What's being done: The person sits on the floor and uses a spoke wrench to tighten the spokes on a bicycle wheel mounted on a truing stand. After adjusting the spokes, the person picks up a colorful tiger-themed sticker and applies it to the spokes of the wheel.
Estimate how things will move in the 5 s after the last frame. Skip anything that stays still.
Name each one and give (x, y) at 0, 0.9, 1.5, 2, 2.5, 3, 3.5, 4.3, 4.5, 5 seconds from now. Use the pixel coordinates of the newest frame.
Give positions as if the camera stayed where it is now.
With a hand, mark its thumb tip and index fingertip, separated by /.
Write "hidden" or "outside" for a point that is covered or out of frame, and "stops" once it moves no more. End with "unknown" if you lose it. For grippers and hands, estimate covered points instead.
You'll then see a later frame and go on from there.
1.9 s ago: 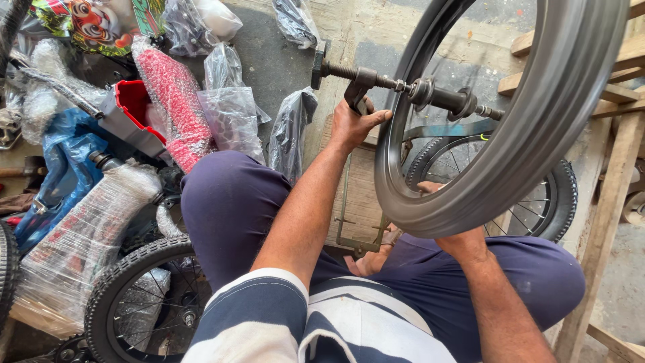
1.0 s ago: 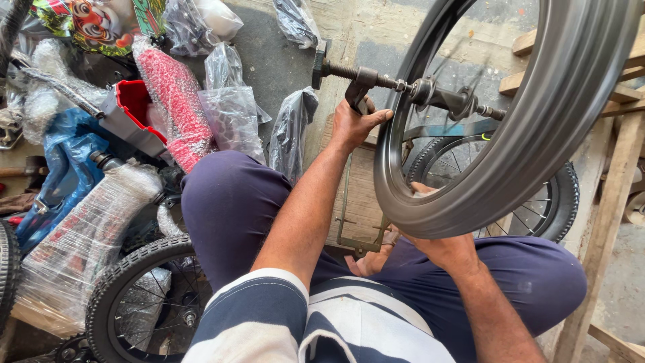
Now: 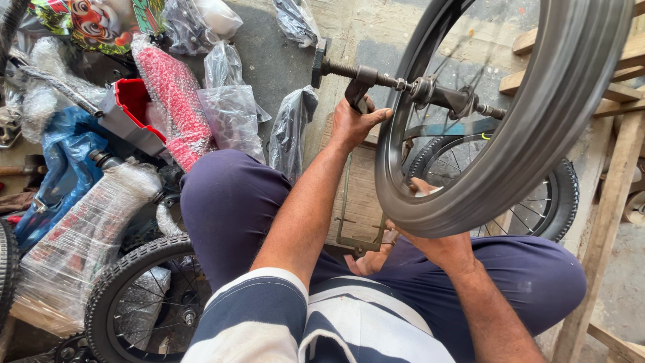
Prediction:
right hand: (388, 221)/(401, 191) (421, 218)/(421, 181) (387, 214)/(396, 197) (381, 217)/(389, 209) (378, 215)/(409, 179) (381, 225)/(408, 193) (384, 211)/(391, 198) (377, 216)/(389, 195) (377, 217)/(400, 185) (375, 217)/(399, 184)

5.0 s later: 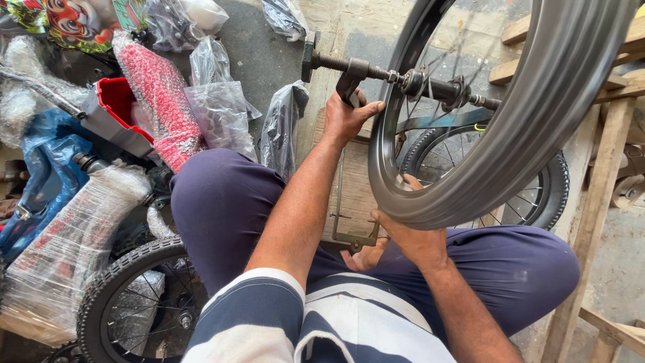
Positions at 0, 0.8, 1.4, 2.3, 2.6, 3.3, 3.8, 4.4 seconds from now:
black spoked bicycle wheel with knobby tire: (467, 93) (465, 89) (480, 79) (471, 80) (474, 79) (475, 80) (473, 89) (471, 84)
left hand: (383, 106)/(363, 110) (373, 113)/(338, 99) (392, 141)/(375, 144) (387, 137)/(373, 140) (387, 138)/(373, 140) (391, 142)/(371, 138) (390, 140)/(368, 133) (385, 137)/(374, 131)
right hand: (373, 213)/(396, 178) (405, 224)/(405, 209) (416, 136)/(414, 122) (399, 139)/(403, 125) (406, 139)/(409, 122) (404, 143)/(411, 125) (424, 131)/(420, 120) (402, 143)/(412, 132)

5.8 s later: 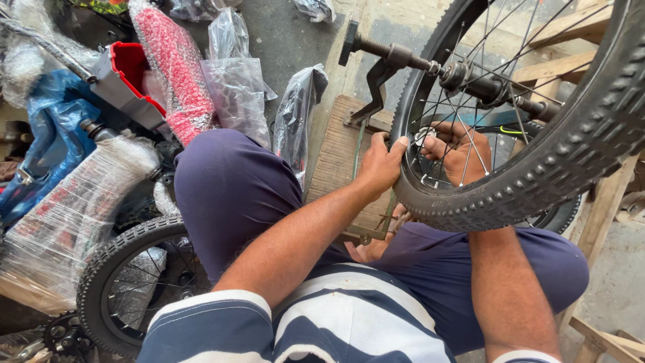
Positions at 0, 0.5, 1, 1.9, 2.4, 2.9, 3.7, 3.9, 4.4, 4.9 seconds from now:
small round metal spoke wrench: (425, 138) (421, 137) (460, 143) hidden hidden hidden hidden hidden hidden hidden
left hand: (404, 138)/(387, 136) (403, 140)/(388, 137) (401, 109)/(383, 94) (401, 104)/(383, 106) (401, 103)/(381, 106) (402, 103)/(382, 106) (404, 102)/(383, 105) (403, 103)/(383, 108) stops
right hand: (426, 137)/(431, 127) (417, 143)/(425, 129) (467, 130)/(467, 126) (583, 139)/(569, 82) (434, 199)/(437, 175) (507, 146)/(501, 131) (430, 200)/(429, 179) stops

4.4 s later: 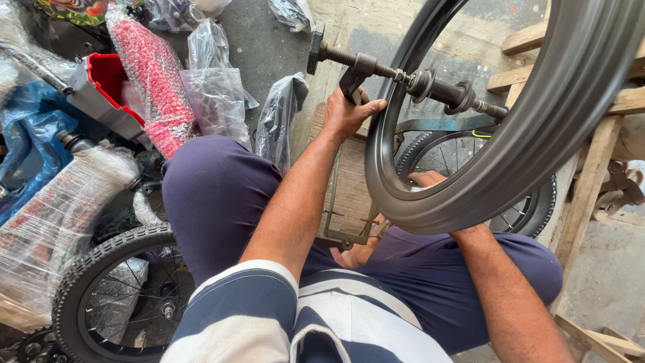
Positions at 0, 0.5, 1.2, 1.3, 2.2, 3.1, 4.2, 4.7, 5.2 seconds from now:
black spoked bicycle wheel with knobby tire: (470, 95) (471, 95) (473, 93) (473, 94) (474, 95) (476, 95) (477, 95) (473, 93) (476, 81)
small round metal spoke wrench: hidden hidden hidden hidden hidden hidden hidden (487, 220) (417, 144)
left hand: (385, 105)/(365, 111) (386, 106)/(365, 112) (386, 105)/(366, 111) (386, 104)/(365, 109) (389, 105)/(368, 111) (389, 105)/(368, 112) (388, 105)/(368, 112) (381, 101)/(352, 93) (383, 141)/(370, 138)
right hand: (409, 193)/(410, 176) (409, 197)/(410, 177) (384, 226)/(392, 200) (382, 229)/(392, 204) (377, 225)/(391, 212) (381, 222)/(394, 207) (379, 220)/(391, 207) (513, 198)/(493, 185) (412, 141)/(414, 130)

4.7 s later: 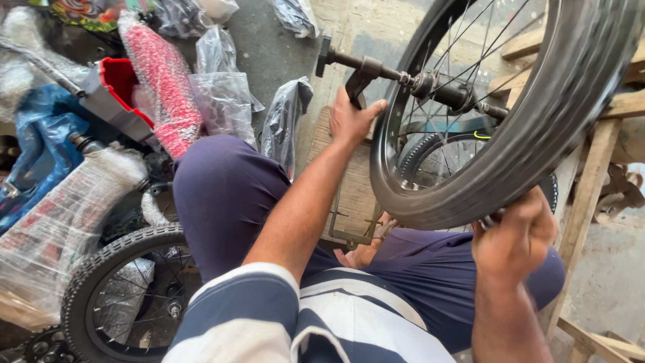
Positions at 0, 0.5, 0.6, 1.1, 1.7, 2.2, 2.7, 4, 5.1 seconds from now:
black spoked bicycle wheel with knobby tire: (474, 97) (477, 86) (477, 83) (480, 89) (481, 91) (478, 90) (474, 89) (476, 84) (474, 106)
small round metal spoke wrench: (488, 221) (419, 147) (410, 140) (405, 145) (401, 144) (414, 133) (403, 134) (408, 142) (404, 157)
left hand: (383, 104)/(355, 97) (385, 143)/(373, 142) (385, 142)/(372, 139) (386, 143)/(375, 140) (387, 145)/(375, 143) (387, 142)/(368, 146) (385, 144)/(373, 148) (390, 139)/(376, 131) (379, 121)/(353, 110)
right hand: (513, 199)/(494, 187) (414, 144)/(416, 133) (414, 142)/(413, 129) (408, 140)/(413, 132) (405, 150)/(405, 135) (416, 134)/(418, 123) (403, 133)/(409, 122) (416, 144)/(413, 130) (406, 167)/(407, 146)

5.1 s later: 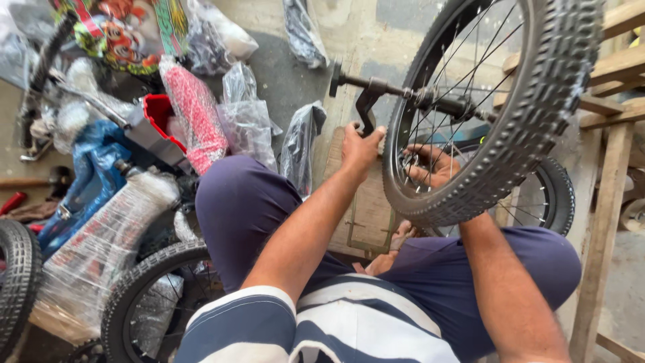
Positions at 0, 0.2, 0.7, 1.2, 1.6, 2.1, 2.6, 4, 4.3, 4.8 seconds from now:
black spoked bicycle wheel with knobby tire: (472, 106) (472, 106) (470, 107) (465, 101) (464, 106) (462, 106) (462, 106) (459, 100) (459, 100) (460, 94)
small round metal spoke wrench: (409, 159) (423, 154) hidden hidden hidden hidden hidden hidden hidden hidden
left hand: (384, 128)/(358, 120) (386, 126)/(369, 120) (389, 123)/(374, 122) (386, 121)/(370, 123) (386, 121)/(369, 123) (385, 119)/(369, 120) (385, 119)/(368, 123) (372, 136)/(352, 128) (369, 136)/(360, 132) (476, 77)/(465, 68)
right hand: (411, 169)/(411, 149) (419, 159)/(425, 140) (503, 151)/(499, 138) (456, 166)/(462, 129) (450, 165)/(447, 154) (443, 163)/(442, 142) (410, 200)/(412, 176) (426, 134)/(422, 126) (421, 130)/(426, 126) (417, 125)/(422, 125)

